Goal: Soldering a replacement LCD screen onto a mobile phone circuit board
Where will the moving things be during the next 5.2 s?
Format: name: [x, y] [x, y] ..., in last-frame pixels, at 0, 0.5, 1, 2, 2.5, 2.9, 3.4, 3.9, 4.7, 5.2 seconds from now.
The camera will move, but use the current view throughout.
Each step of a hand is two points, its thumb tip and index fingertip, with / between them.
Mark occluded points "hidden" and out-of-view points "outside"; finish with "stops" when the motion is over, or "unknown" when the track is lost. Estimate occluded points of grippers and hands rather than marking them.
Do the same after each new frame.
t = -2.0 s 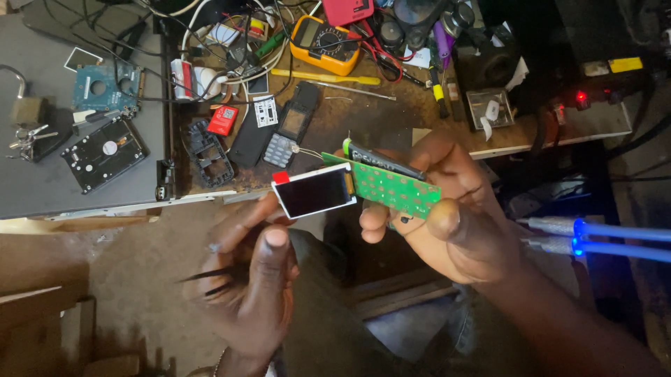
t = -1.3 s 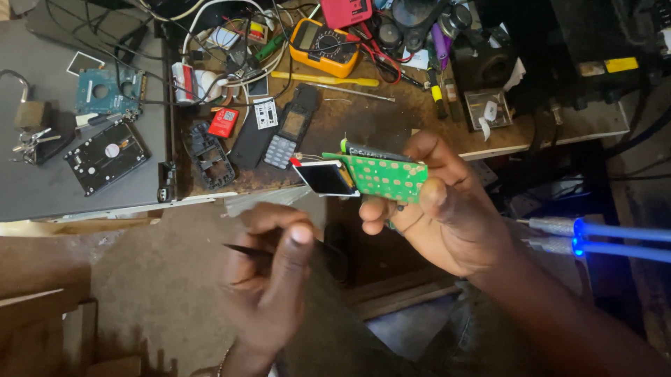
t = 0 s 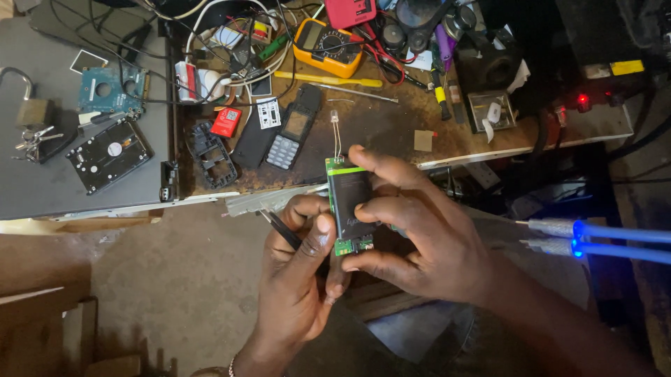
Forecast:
green phone circuit board: [346, 207] [349, 209] [351, 210] [347, 208] [349, 210] [392, 171] [384, 185] [373, 193] stops
small white-framed LCD screen: hidden hidden hidden hidden hidden [344, 171] [330, 186] [322, 195] stops
black phone battery with green stripe: [352, 202] [355, 204] [357, 206] [354, 204] [354, 205] [395, 154] [377, 164] [368, 173] stops
black tweezers: [283, 230] [285, 233] [287, 233] [286, 232] [290, 234] [303, 229] [341, 215] stops
left hand: [322, 223]/[329, 220] [328, 223]/[336, 222] [331, 222]/[339, 227] [329, 221]/[333, 225] [330, 223]/[336, 226] [310, 249]/[316, 215] [340, 236]/[327, 220] [336, 226]/[327, 218] [338, 232]/[333, 225] [335, 230]/[332, 225]
right hand: [350, 270]/[363, 216] [376, 222]/[366, 202] [377, 223]/[366, 211] [346, 272]/[367, 224] [352, 262]/[370, 230] [423, 205]/[429, 170] [426, 199]/[416, 176] [411, 213]/[405, 184] [408, 215]/[403, 185] [406, 220]/[401, 189]

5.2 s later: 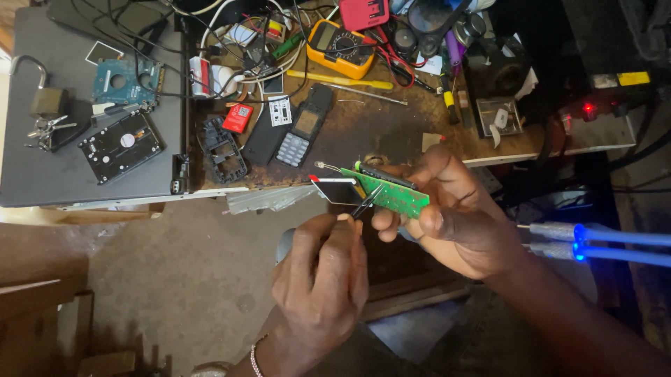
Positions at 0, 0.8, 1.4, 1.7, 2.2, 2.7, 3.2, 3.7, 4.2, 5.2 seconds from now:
right hand: [425, 218]/[419, 188] [422, 228]/[421, 190] [420, 229]/[420, 194] [420, 228]/[419, 192] [422, 228]/[420, 194] [422, 230]/[420, 193] [418, 229]/[419, 195] stops

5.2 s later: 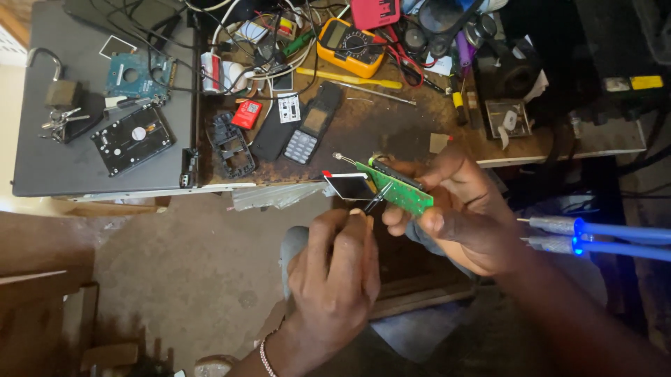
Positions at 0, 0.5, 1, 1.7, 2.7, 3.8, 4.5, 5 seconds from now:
green phone circuit board: [397, 190] [395, 182] [365, 194] [347, 178] [379, 166] [428, 132] [411, 141] [384, 162]
small white-framed LCD screen: [350, 186] [351, 180] [337, 174] [321, 166] [366, 172] [424, 130] [407, 141] [372, 167]
black phone battery with green stripe: [397, 174] [394, 166] [371, 191] [401, 162] [394, 103] stops
black tweezers: [372, 204] [369, 201] [320, 205] [307, 188] [366, 196] hidden [430, 85] [430, 85]
left hand: [367, 225]/[362, 217] [367, 219]/[360, 208] [354, 199]/[358, 215] [342, 185]/[337, 190] [388, 198]/[381, 195] [327, 158]/[331, 151] [384, 142]/[403, 141] [394, 167]/[389, 160]
right hand: [428, 223]/[430, 190] [424, 208]/[424, 185] [363, 240]/[383, 194] [417, 155]/[413, 157] [376, 180]/[372, 176] [438, 130]/[427, 123] [412, 143]/[411, 133] [399, 188]/[393, 171]

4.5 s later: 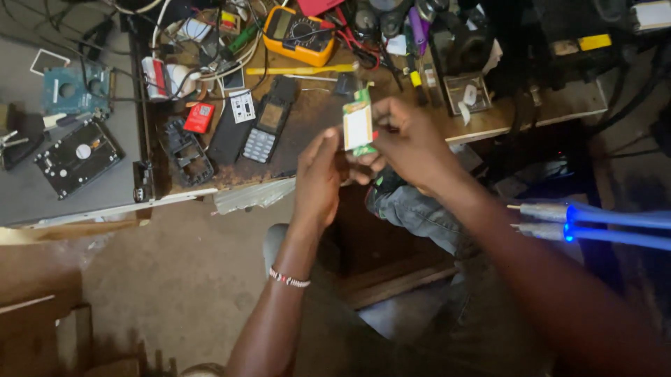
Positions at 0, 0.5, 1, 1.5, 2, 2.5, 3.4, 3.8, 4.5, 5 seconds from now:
green phone circuit board: [362, 126] [336, 150] [339, 136] [344, 137] [354, 137] [354, 138] [346, 121] [342, 123] [338, 118] [338, 119]
small white-framed LCD screen: [358, 126] [324, 157] [330, 144] [339, 138] [349, 138] [349, 139] [343, 122] stops
soldering iron: hidden hidden hidden hidden hidden hidden [395, 135] [402, 140] [391, 159] [389, 161]
left hand: [333, 129]/[355, 126] [347, 154]/[345, 147] [349, 140]/[352, 149] [337, 146]/[333, 125] [357, 152]/[341, 118] [334, 157]/[333, 123] [342, 140]/[331, 121] [359, 153]/[330, 117] [354, 128]/[336, 107] [353, 131]/[339, 110]
right hand: [361, 127]/[362, 117] [350, 175]/[343, 159] [449, 122]/[444, 88] outside outside outside [415, 154]/[408, 135] [424, 163]/[417, 135] [408, 185]/[406, 160] [404, 186]/[404, 163]

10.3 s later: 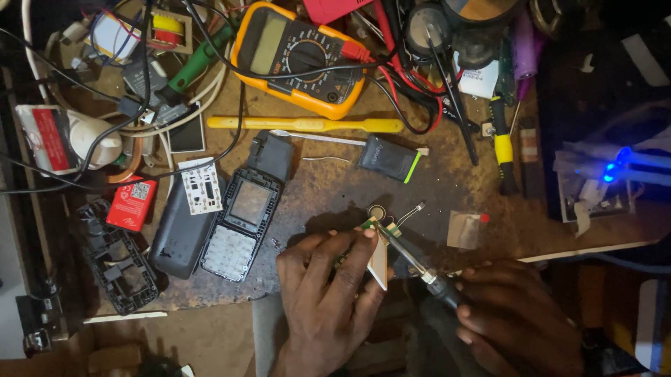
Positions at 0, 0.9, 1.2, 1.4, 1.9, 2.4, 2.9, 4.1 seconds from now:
small white-framed LCD screen: [379, 262] [378, 261] [379, 263] [379, 264] [380, 267] [379, 269] [379, 270] [361, 282]
left hand: [372, 269]/[370, 235] [382, 267]/[372, 235] [378, 267]/[374, 236] [370, 267]/[374, 236] [370, 270]/[377, 239] [374, 273]/[378, 239] [371, 274]/[376, 242] [375, 293]/[358, 257]

